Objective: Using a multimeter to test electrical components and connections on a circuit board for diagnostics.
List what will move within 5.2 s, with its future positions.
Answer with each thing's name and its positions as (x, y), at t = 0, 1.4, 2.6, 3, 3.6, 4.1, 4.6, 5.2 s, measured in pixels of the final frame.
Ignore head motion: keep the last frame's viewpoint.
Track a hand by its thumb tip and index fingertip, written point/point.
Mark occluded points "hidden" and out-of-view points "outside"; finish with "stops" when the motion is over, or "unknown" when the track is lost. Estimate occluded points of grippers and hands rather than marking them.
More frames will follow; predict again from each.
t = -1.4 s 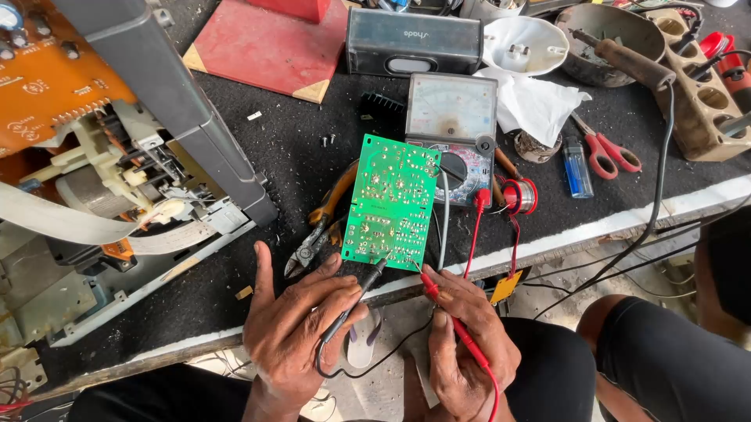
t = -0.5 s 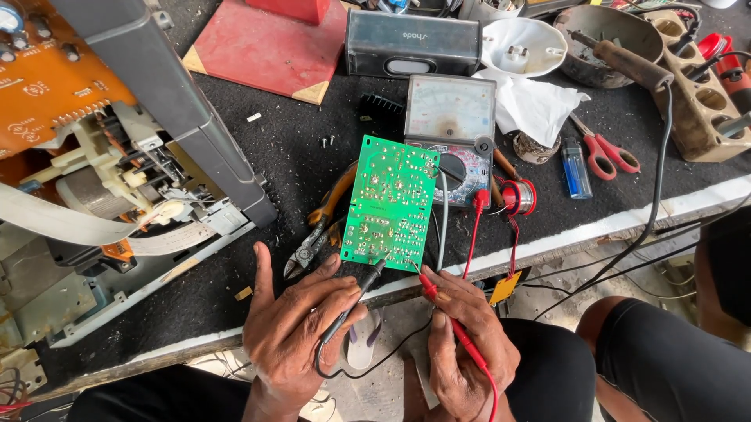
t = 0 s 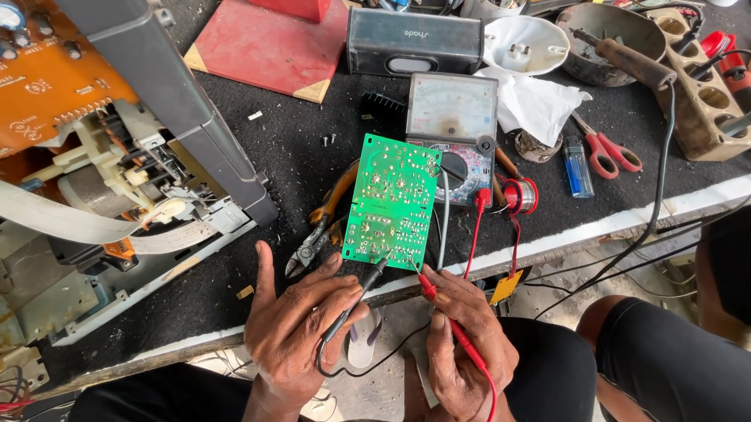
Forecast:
red multimeter probe: (452, 321) (449, 326) (446, 321) (444, 316) (446, 314) (451, 316) (456, 311) (460, 307)
right hand: (435, 316)/(434, 304) (431, 323)/(433, 311) (431, 313)/(434, 304) (431, 310)/(437, 301) (435, 308)/(439, 301) (440, 309)/(444, 301) (443, 304)/(450, 294) (446, 300)/(453, 290)

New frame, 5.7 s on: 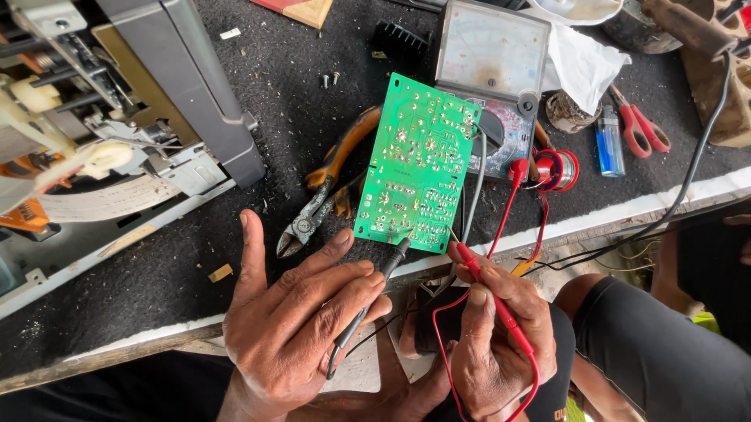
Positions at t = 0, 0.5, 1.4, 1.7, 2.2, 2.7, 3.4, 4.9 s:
red multimeter probe: (494, 300) (494, 300) (497, 298) (497, 297) (496, 294) (488, 294) (493, 348) hidden
left hand: (394, 297)/(384, 281) (393, 297)/(384, 281) (393, 297)/(383, 281) (394, 297)/(385, 281) (394, 297)/(385, 281) (394, 299)/(385, 280) (393, 301)/(381, 281) (366, 307)/(376, 287)
right hand: (475, 293)/(485, 277) (475, 293)/(485, 274) (480, 291)/(488, 277) (479, 291)/(489, 275) (477, 290)/(496, 282) (468, 291)/(483, 283) (469, 347)/(476, 339) unknown

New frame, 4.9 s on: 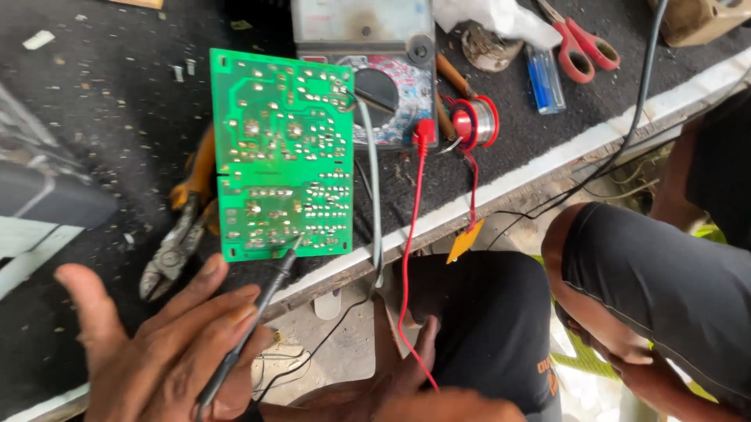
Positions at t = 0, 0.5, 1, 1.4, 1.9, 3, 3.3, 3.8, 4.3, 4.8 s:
black multimeter probe: (255, 316) (239, 324) (230, 322) (227, 324) stops
red multimeter probe: hidden (404, 317) (394, 320) (385, 322) (384, 321) stops
left hand: (258, 332)/(250, 314) (267, 319)/(238, 314) (256, 318)/(227, 309) (251, 322)/(227, 311) (253, 322)/(225, 312) (251, 325)/(228, 313) stops

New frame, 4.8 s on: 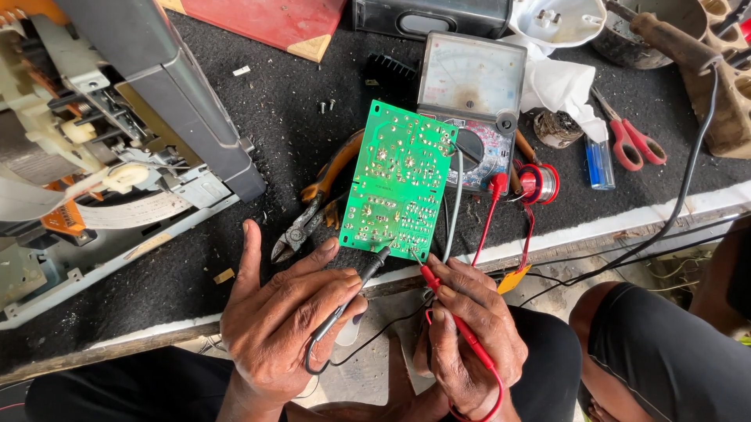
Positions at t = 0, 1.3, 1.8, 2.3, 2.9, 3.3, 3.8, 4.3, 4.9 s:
black multimeter probe: (351, 292) (350, 293) (351, 294) (352, 294) (352, 298) (349, 297) (349, 297) (344, 299) (334, 300)
red multimeter probe: (456, 318) (456, 317) (457, 318) (459, 317) (462, 321) (463, 322) (467, 322) (475, 324) (485, 325)
left hand: (367, 298)/(359, 283) (365, 297)/(357, 282) (366, 297)/(358, 282) (370, 295)/(360, 282) (362, 304)/(355, 287) (362, 303)/(355, 289) (363, 303)/(354, 290) (358, 305)/(349, 289) (346, 313)/(337, 292)
right hand: (433, 311)/(438, 297) (433, 309)/(435, 295) (434, 311)/(436, 295) (435, 313)/(437, 296) (436, 319)/(439, 299) (441, 324)/(441, 301) (444, 319)/(446, 299) (456, 322)/(451, 298) (467, 324)/(461, 294)

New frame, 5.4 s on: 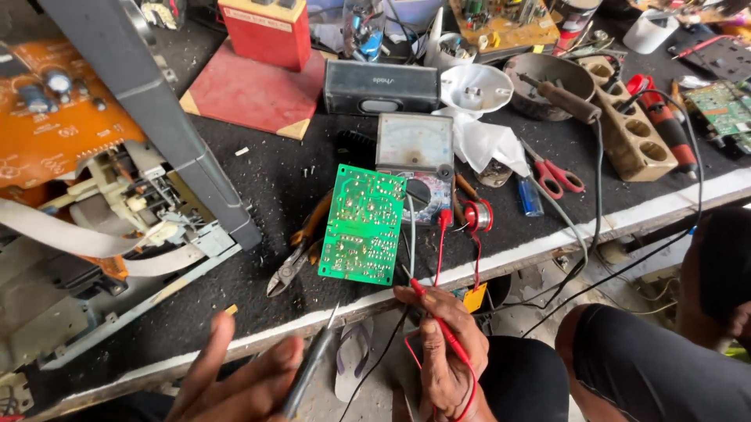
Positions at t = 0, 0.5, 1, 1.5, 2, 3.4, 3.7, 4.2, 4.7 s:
black multimeter probe: (307, 368) (302, 309) (287, 297) (287, 302) (294, 303) (294, 300) (286, 300) (290, 311) (283, 304)
left hand: outside/(302, 360) (307, 317)/(304, 299) (288, 306)/(292, 287) (289, 309)/(292, 289) (297, 310)/(299, 289) (307, 307)/(303, 284) (295, 308)/(293, 287) (305, 314)/(297, 293) (296, 310)/(291, 288)

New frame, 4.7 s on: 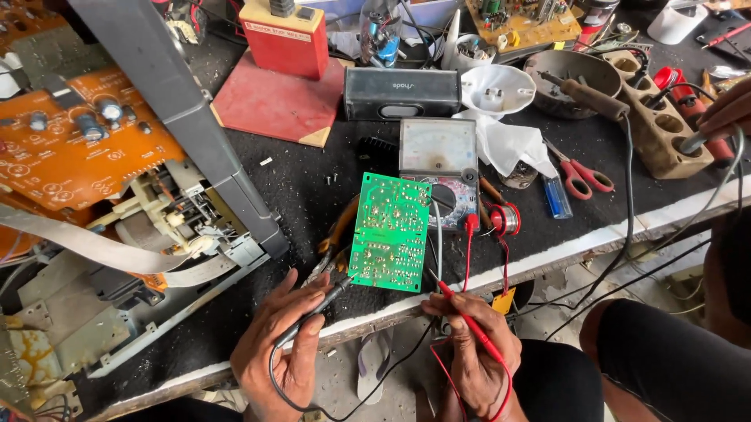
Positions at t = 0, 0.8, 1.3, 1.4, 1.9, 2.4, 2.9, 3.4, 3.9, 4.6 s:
black multimeter probe: (312, 312) (323, 310) stops
left hand: (325, 318)/(320, 296) (338, 320)/(331, 300) (337, 319)/(331, 293) (333, 317)/(332, 294) (338, 317)/(335, 294) stops
right hand: (456, 320)/(455, 301) (448, 322)/(449, 302) (449, 321)/(449, 301) (451, 321)/(450, 301) (450, 320)/(449, 298) (449, 321)/(448, 300) (451, 319)/(450, 299) (450, 322)/(451, 297) (439, 323)/(440, 301) (436, 329)/(439, 305)

